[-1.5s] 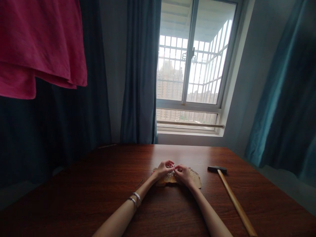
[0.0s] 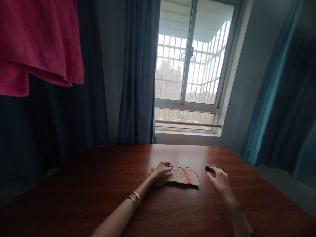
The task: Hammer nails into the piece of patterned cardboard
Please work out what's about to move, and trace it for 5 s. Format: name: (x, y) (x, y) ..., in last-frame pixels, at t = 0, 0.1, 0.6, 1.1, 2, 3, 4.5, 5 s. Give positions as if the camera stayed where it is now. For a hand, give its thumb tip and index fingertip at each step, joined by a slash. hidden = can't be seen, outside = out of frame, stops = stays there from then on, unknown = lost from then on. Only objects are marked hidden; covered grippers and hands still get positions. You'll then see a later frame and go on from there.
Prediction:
wooden-handled hammer: (227, 190) (227, 190) (227, 190) (213, 179) hidden (186, 180) stops
right hand: (209, 173)/(210, 169) (219, 181)/(221, 176) (231, 205)/(234, 205) (221, 194)/(216, 190) unknown

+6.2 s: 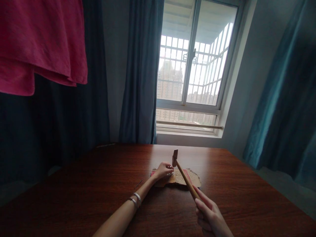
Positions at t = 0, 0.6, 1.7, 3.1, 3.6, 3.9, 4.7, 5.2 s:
wooden-handled hammer: (188, 182) (217, 190) (224, 194) stops
small metal nail: hidden hidden hidden hidden hidden hidden (170, 165) (179, 166)
left hand: (174, 170)/(174, 171) (173, 170)/(173, 171) (167, 157)/(171, 159) (163, 157)/(163, 160) (142, 183)/(142, 179) unknown
right hand: (196, 197)/(193, 187) (223, 205)/(222, 196) (235, 213)/(234, 208) (185, 173)/(183, 173) (185, 173)/(183, 174) (185, 173)/(183, 173) (179, 169)/(177, 167) (179, 168)/(178, 167)

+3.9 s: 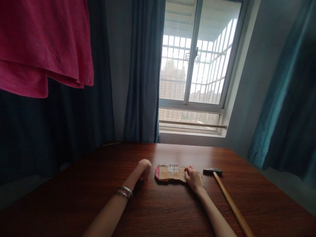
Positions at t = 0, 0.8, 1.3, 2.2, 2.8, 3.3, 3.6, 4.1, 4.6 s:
small metal nail: hidden (173, 163) (181, 164) (179, 166) stops
right hand: (187, 171)/(185, 171) (181, 167)/(179, 165) (182, 166)/(180, 165) (181, 164)/(179, 164) (180, 167)/(178, 166) (180, 167)/(178, 169) (180, 168)/(177, 169) (208, 174)/(208, 170) (232, 208)/(233, 206)

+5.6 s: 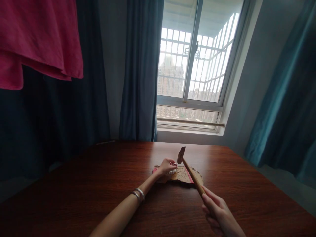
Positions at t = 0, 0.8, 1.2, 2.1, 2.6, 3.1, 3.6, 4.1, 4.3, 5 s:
wooden-handled hammer: (195, 179) (193, 179) (192, 180) (192, 182) (198, 180) (194, 180) (188, 180) (189, 180) (188, 181) (187, 182)
right hand: (202, 193)/(199, 185) (201, 194)/(197, 185) (201, 193)/(197, 185) (201, 195)/(196, 187) (205, 195)/(201, 186) (201, 194)/(198, 186) (196, 194)/(191, 186) (197, 194)/(192, 185) (195, 195)/(191, 186) (194, 196)/(190, 188)

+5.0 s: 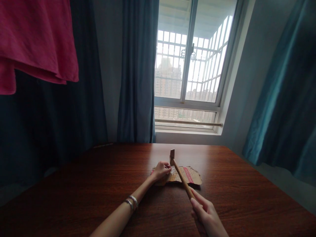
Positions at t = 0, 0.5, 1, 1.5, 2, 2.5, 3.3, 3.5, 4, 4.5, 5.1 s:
wooden-handled hammer: (185, 183) (185, 184) (189, 182) (208, 184) (220, 192) stops
left hand: (171, 168)/(171, 170) (171, 168)/(171, 170) (172, 169)/(172, 169) (161, 160)/(161, 159) (161, 188)/(163, 167) (164, 183)/(164, 168) (164, 185)/(167, 168) (164, 185)/(167, 166) (165, 185)/(167, 164) (165, 187)/(168, 166) (167, 182)/(169, 170)
right hand: (192, 197)/(188, 189) (192, 198)/(188, 189) (197, 198)/(194, 189) (215, 204)/(215, 193) (231, 212)/(227, 201) (231, 213)/(227, 202) (182, 167)/(182, 164) (181, 167)/(181, 167) (182, 165)/(182, 167) (182, 167)/(182, 169) (182, 167)/(183, 173)

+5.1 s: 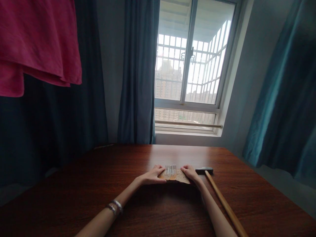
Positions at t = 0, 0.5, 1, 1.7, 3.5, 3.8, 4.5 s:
wooden-handled hammer: (218, 194) (218, 194) (218, 194) (218, 194) (126, 181) (90, 184) (63, 200)
torn patterned cardboard: (174, 175) (174, 177) (185, 165) (248, 187) (254, 193) (237, 185) (212, 174)
left hand: (165, 182)/(168, 171) (163, 177)/(166, 168) (152, 161)/(155, 163) (154, 163)/(156, 167) (134, 158)/(131, 163) (107, 163)/(104, 168) (86, 175)/(81, 182)
right hand: (181, 168)/(182, 174) (181, 169)/(182, 175) (196, 160)/(195, 164) (262, 187)/(263, 192) (231, 193)/(243, 183) unknown

